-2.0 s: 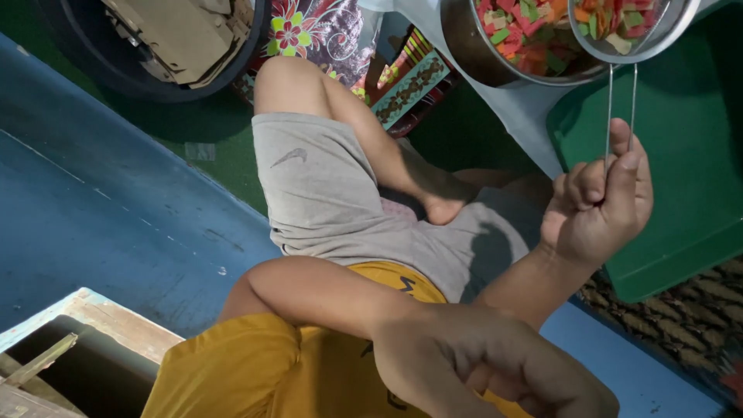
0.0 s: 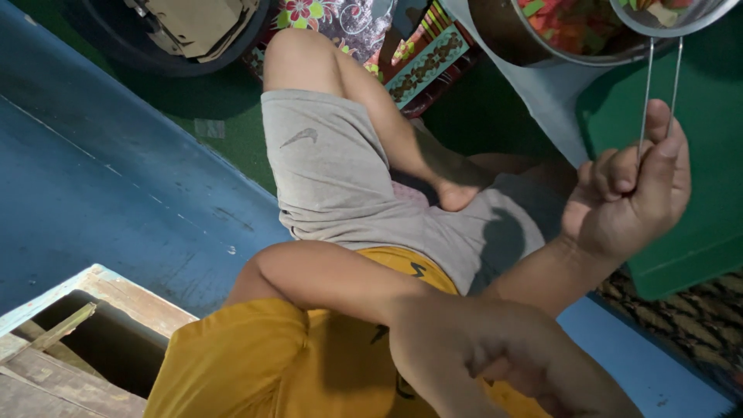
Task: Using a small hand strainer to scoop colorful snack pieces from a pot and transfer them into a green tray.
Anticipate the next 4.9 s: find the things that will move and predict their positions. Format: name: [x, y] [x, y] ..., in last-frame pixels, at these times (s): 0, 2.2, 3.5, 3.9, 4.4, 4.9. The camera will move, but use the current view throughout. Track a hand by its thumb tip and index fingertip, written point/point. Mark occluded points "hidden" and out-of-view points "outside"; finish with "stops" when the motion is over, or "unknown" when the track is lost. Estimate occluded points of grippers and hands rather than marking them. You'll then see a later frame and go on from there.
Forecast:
small metal hand strainer: [670, 12] [662, 16] [658, 17] [656, 16] [642, 13] outside
left hand: outside outside outside outside [501, 282]/[499, 283] [354, 226]/[366, 207]
right hand: [671, 144]/[649, 104] [667, 145]/[643, 104] [662, 143]/[640, 104] [660, 143]/[640, 103] [635, 141]/[625, 108] [625, 122]/[627, 83]

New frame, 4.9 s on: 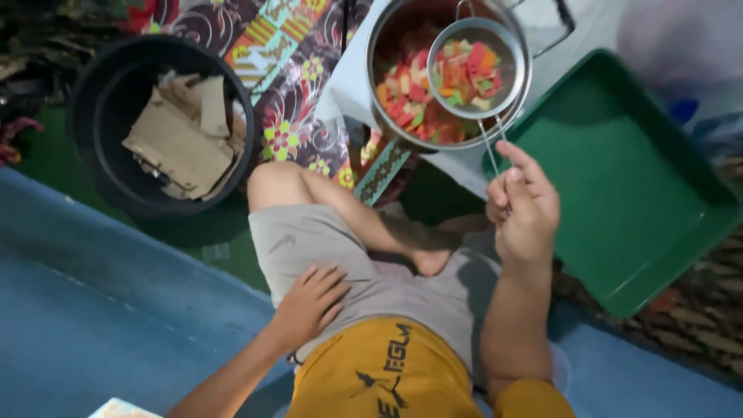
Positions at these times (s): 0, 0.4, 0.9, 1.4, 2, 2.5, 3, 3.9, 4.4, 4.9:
small metal hand strainer: [476, 70] [485, 57] [475, 64] [471, 62] [466, 60] [454, 64] [455, 66] [453, 63] [457, 63] [449, 66]
left hand: [342, 305]/[350, 285] [297, 345]/[320, 300] [306, 349]/[340, 302] stops

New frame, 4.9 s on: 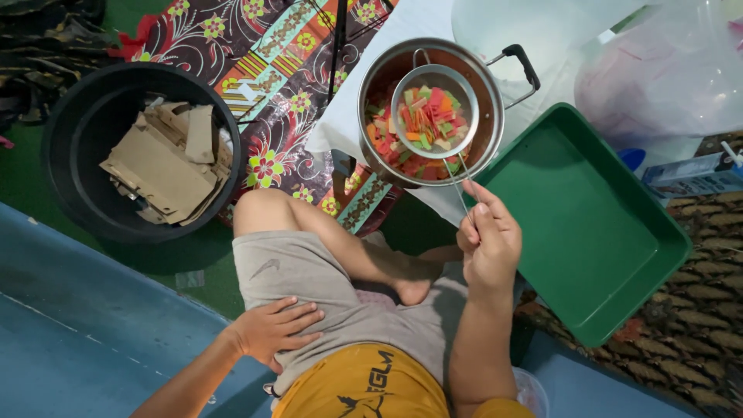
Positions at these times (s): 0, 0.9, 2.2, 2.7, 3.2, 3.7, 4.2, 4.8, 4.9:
small metal hand strainer: [434, 113] [438, 111] [447, 107] [447, 108] [456, 105] [455, 107] [455, 110] [433, 113] [439, 110]

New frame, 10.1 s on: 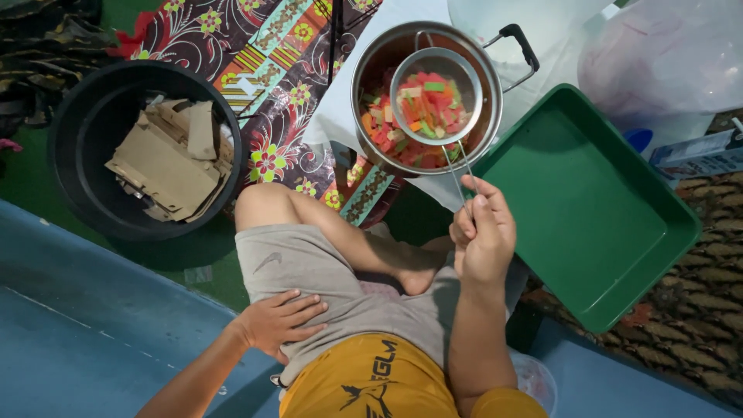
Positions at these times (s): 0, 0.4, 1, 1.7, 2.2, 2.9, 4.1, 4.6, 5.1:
right hand: [479, 196]/[465, 180] [476, 197]/[463, 183] [479, 194]/[465, 187] [480, 194]/[468, 189] [481, 195]/[469, 191] [483, 196]/[473, 194] stops

